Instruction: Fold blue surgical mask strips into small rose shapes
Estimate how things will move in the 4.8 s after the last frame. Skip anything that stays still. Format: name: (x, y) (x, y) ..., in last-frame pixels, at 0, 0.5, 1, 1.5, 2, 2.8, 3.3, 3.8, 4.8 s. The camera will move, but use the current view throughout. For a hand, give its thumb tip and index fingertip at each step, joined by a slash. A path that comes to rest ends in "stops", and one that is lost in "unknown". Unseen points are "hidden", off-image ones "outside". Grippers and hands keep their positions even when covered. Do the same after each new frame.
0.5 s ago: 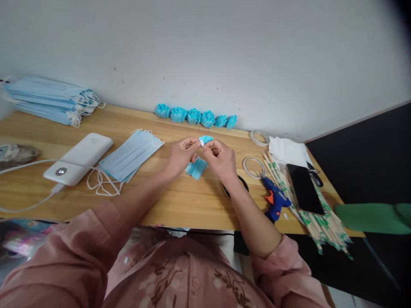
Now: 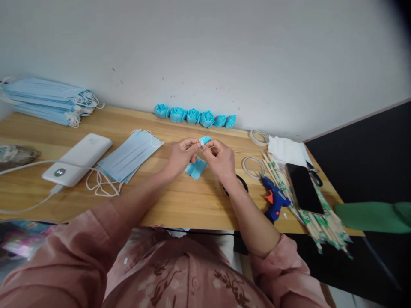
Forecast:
left hand: (202, 143)/(200, 148) (203, 143)/(199, 150) (205, 144)/(199, 152) (207, 146)/(202, 150) (198, 136)/(192, 143) (206, 144)/(201, 148) stops
right hand: (203, 148)/(205, 153) (203, 148)/(205, 152) (204, 148)/(207, 153) (204, 148)/(208, 153) (206, 148)/(199, 146) (204, 148)/(206, 150) (207, 149)/(207, 151) (206, 147)/(210, 154) (207, 146)/(206, 153)

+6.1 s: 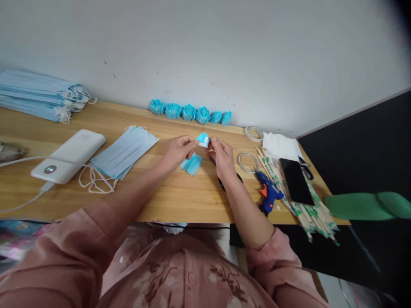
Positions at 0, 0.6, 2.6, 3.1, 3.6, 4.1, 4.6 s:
small folded blue mask petal: (203, 139) (205, 141) (205, 137) (199, 141) (197, 150) (191, 155) (151, 153)
thin stack of blue surgical masks: (125, 153) (125, 153) (108, 167) stops
left hand: (199, 142)/(193, 151) (200, 144)/(196, 149) (135, 148)/(136, 152) (199, 148)/(195, 144) (195, 155)/(186, 158) (188, 153)/(183, 158) (148, 148)/(139, 155)
right hand: (211, 136)/(207, 147) (211, 136)/(209, 148) (206, 141)/(203, 131) (200, 145)/(199, 133) (197, 147)/(197, 135) (194, 148)/(194, 139) (189, 160)/(181, 155)

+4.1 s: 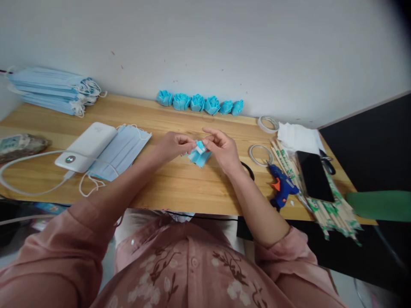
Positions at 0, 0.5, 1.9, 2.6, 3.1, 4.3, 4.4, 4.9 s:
small folded blue mask petal: (200, 146) (160, 145) (170, 130) (168, 127) stops
blue and white mask strip: (189, 150) (188, 149) (190, 142) (210, 126) (200, 135) (201, 130) (201, 129) (204, 133)
left hand: (196, 145)/(192, 150) (157, 140)/(149, 146) (170, 133)/(167, 133) (207, 125)/(210, 135) (196, 130)/(199, 131) (204, 136)/(202, 128) (201, 136)/(201, 129) (201, 138)/(202, 130)
right hand: (203, 139)/(203, 130) (198, 152)/(190, 147) (196, 145)/(192, 146) (213, 134)/(209, 135) (219, 130)/(218, 123) (211, 135)/(212, 137) (213, 133)/(213, 132) (207, 136)/(213, 122)

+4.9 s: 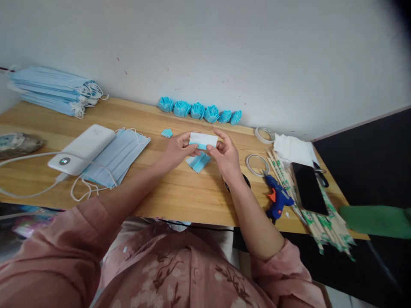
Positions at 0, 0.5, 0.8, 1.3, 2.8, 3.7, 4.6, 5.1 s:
small folded blue mask petal: (167, 133) (167, 133) (167, 133) (167, 133) (167, 133) (167, 133) (172, 134) (182, 129)
blue and white mask strip: (203, 141) (201, 138) (195, 135) (197, 139) (198, 140) (196, 139) (206, 136) (205, 136)
left hand: (200, 146)/(201, 138) (200, 140)/(200, 144) (193, 135)/(193, 138) (198, 141)/(195, 146) (205, 150)/(200, 147) (202, 148)/(199, 148) (173, 136)/(173, 132) (179, 125)/(178, 131)
right hand: (206, 144)/(212, 130) (204, 145)/(210, 131) (211, 145)/(213, 130) (207, 152)/(198, 149) (204, 147)/(205, 151) (202, 146)/(205, 145) (212, 141)/(215, 131) (212, 142)/(210, 136)

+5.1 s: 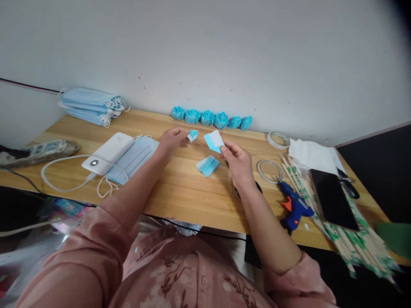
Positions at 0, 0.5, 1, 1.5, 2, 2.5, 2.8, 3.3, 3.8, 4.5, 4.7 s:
small folded blue mask petal: (193, 135) (199, 135) (198, 136) (199, 136) (197, 141) (194, 146) (193, 146) (186, 165) stops
blue and white mask strip: (215, 141) (213, 143) (215, 142) (215, 142) (217, 141) (211, 146) (212, 147) (211, 155) (207, 162) stops
left hand: (189, 131)/(189, 137) (197, 132)/(197, 138) (197, 132)/(196, 138) (198, 135)/(197, 138) (198, 136)/(197, 138) (195, 139)/(201, 140) (195, 138)/(200, 140) (198, 144)/(206, 135) (201, 151)/(210, 139) (202, 154)/(212, 145) (202, 156)/(213, 145)
right hand: (221, 147)/(219, 141) (219, 148)/(218, 147) (221, 147)/(220, 144) (221, 147)/(220, 145) (224, 146)/(223, 143) (218, 150)/(216, 146) (218, 151)/(216, 146) (217, 157)/(218, 146) (213, 162)/(214, 145) (210, 163)/(211, 148) (210, 163)/(211, 149)

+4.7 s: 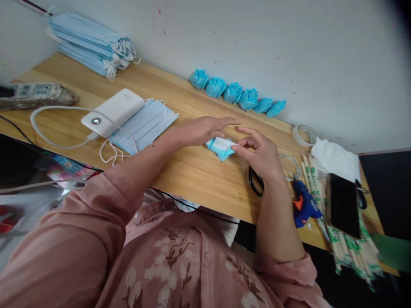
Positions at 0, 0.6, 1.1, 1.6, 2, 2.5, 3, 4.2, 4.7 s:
blue and white mask strip: (222, 145) (223, 144) (222, 145) (223, 144) (231, 134) (233, 124) (237, 123) (238, 124) (233, 128)
left hand: (223, 136)/(238, 126) (221, 136)/(235, 127) (222, 135)/(235, 126) (215, 129)/(229, 118) (237, 117)/(232, 128) (232, 125)/(228, 126) (237, 124)/(234, 124) (235, 116)/(231, 126) (233, 129)/(231, 127)
right hand: (231, 146)/(234, 130) (231, 146)/(234, 131) (230, 146)/(232, 132) (231, 145)/(233, 132) (241, 137)/(243, 126) (256, 128)/(252, 124) (240, 135)/(244, 128) (246, 131)/(248, 135) (244, 132)/(243, 133)

